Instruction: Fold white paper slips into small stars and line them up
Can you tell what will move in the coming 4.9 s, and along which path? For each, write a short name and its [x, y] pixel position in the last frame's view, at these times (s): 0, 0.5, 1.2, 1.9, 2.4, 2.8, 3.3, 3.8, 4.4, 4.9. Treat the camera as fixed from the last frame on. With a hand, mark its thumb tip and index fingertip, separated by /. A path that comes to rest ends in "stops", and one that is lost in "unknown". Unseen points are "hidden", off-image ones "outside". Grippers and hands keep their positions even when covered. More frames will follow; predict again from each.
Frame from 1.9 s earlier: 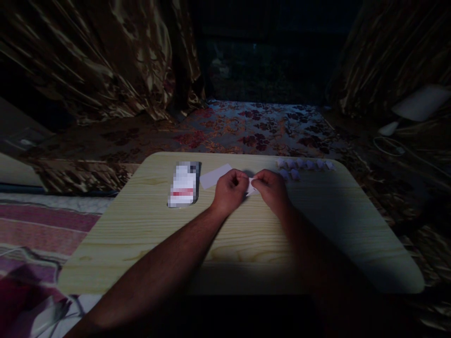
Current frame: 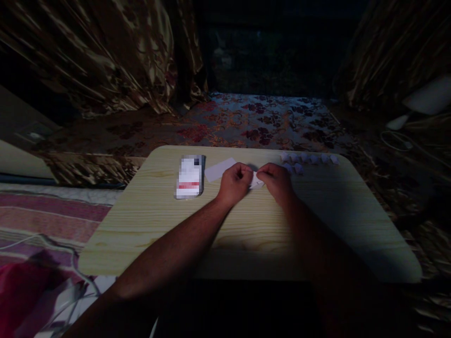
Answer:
folded white paper slip: [256, 180] [258, 171] [250, 168] stops
left hand: [252, 171]/[251, 175] [262, 179]/[255, 165] [254, 174]/[251, 171] [255, 175]/[253, 174] stops

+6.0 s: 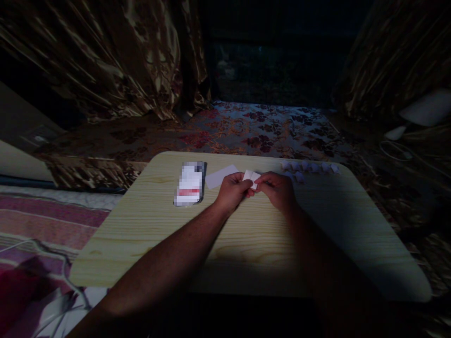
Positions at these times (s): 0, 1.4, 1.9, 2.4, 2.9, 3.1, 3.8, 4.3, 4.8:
folded white paper slip: [252, 177] [251, 183] [253, 187] [254, 189] stops

